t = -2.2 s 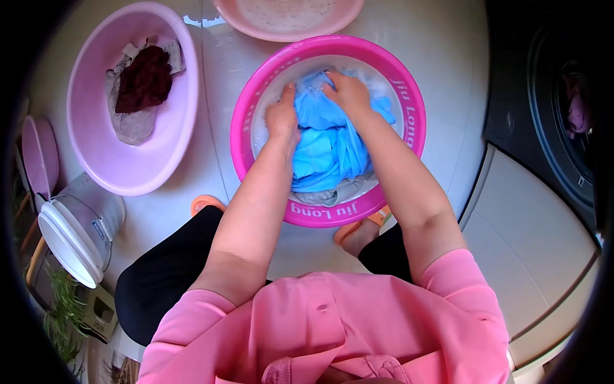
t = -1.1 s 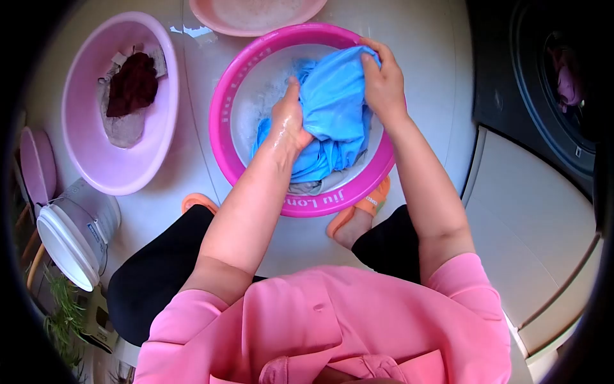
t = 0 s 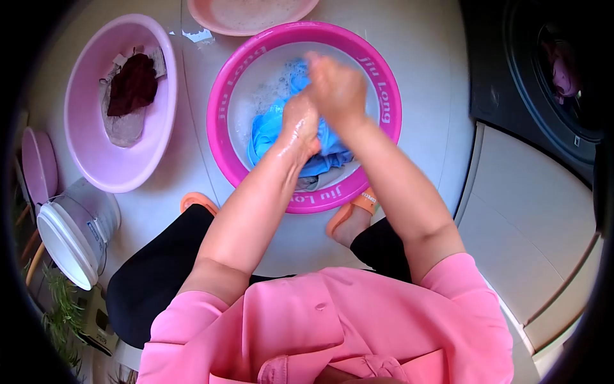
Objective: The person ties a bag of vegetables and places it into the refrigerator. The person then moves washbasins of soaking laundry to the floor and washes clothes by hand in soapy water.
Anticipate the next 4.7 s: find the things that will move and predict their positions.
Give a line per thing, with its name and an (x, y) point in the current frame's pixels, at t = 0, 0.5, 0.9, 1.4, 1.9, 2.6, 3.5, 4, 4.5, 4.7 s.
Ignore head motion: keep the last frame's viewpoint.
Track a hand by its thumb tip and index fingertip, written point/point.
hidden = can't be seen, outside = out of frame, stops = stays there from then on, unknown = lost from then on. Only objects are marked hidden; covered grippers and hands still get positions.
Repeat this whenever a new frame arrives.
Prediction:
light blue garment: (296, 130) (352, 110) (370, 122) (381, 123) (391, 127) (384, 126) (366, 103) (339, 118) (332, 102) (312, 100)
left hand: (318, 83)/(326, 89) (275, 42)/(297, 70) (310, 74)/(309, 76) (330, 103)/(326, 88) (328, 106)/(323, 86) (323, 101)/(321, 108) (285, 41)/(285, 54) (309, 89)/(302, 69) (274, 48)/(307, 57) (280, 68)/(298, 75)
right hand: (307, 64)/(315, 77) (439, 64)/(422, 82) (450, 116)/(434, 119) (470, 90)/(445, 90) (479, 111)/(477, 121) (501, 112)/(499, 117) (470, 79)/(461, 86) (428, 133)/(422, 103) (400, 63)/(386, 38) (281, 168)/(276, 144)

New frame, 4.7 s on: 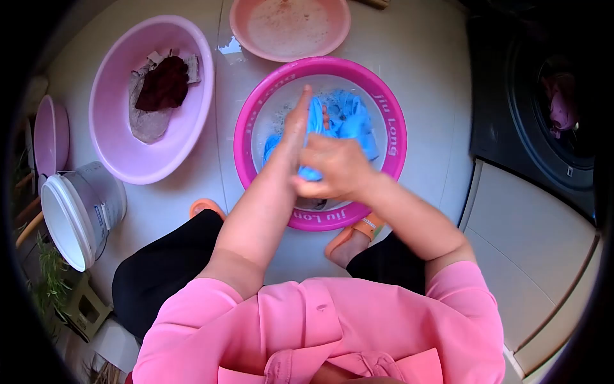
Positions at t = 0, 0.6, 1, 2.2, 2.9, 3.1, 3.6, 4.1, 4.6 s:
light blue garment: (331, 127) (308, 148) (329, 139) (326, 147) (330, 144) (341, 134) (361, 137) (371, 144) (383, 149)
left hand: (304, 95)/(319, 104) (321, 109)/(332, 108) (320, 109)/(331, 105) (310, 105)/(329, 113) (301, 128)/(318, 122) (317, 116)/(331, 119) (318, 84)/(329, 87) (317, 79)/(334, 81) (323, 80)/(341, 82)
right hand: (302, 181)/(301, 160) (314, 120)/(317, 121) (306, 125)/(310, 123) (304, 100)/(312, 108) (309, 121)/(318, 124) (307, 126)/(317, 127) (419, 132)/(412, 118) (435, 151)/(417, 143) (463, 139)/(444, 143)

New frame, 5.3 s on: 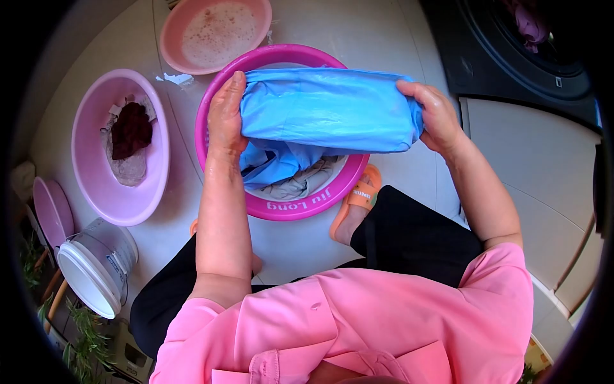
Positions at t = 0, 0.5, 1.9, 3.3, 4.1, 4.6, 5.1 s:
light blue garment: (321, 115) (322, 114) (294, 126) (252, 141) (244, 114) (249, 129) (265, 122)
left hand: (239, 73)/(257, 70) (304, 145)/(275, 143) (283, 134)/(257, 118) (261, 116)/(270, 116) (256, 88)/(298, 80) (283, 117)/(286, 119) (264, 111)/(287, 104)
right hand: (404, 80)/(394, 95) (407, 64)/(395, 64) (321, 150)/(344, 150) (257, 141)/(270, 130) (285, 128)/(277, 107) (272, 129)/(275, 127) (315, 73)/(320, 66)

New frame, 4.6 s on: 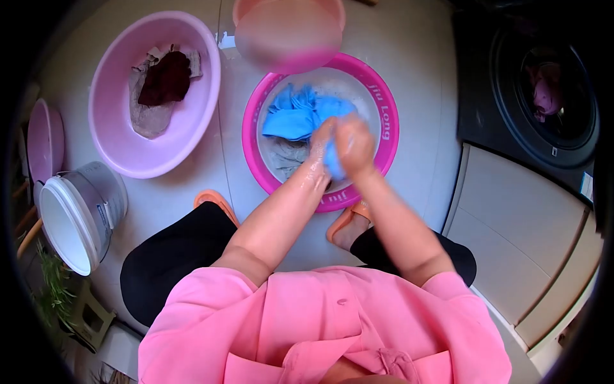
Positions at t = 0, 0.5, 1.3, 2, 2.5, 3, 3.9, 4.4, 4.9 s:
light blue garment: (309, 119) (332, 119) (320, 126) (309, 130) (317, 131) (319, 149) (353, 163) (361, 172) (350, 167)
left hand: (341, 120)/(343, 122) (339, 110)/(350, 110) (333, 128)/(342, 123) (326, 135)/(330, 130) (308, 120)/(337, 113) (323, 145)/(327, 133) (340, 133)/(366, 131) (337, 132)/(327, 129) (327, 137)/(335, 136)
right hand: (335, 127)/(334, 126) (377, 92)/(380, 88) (340, 116)/(345, 113) (327, 163)/(327, 152) (338, 171)/(335, 144) (328, 175)/(330, 163) (346, 130)/(312, 118) (339, 127)/(347, 135) (337, 161)/(343, 132)

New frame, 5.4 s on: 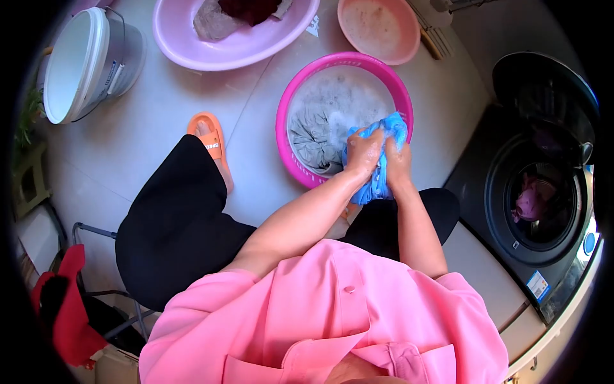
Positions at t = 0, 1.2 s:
light blue garment: (376, 158) (391, 160)
left hand: (381, 133)/(383, 136) (372, 124)/(394, 136)
right hand: (388, 139)/(384, 140) (405, 135)/(391, 145)

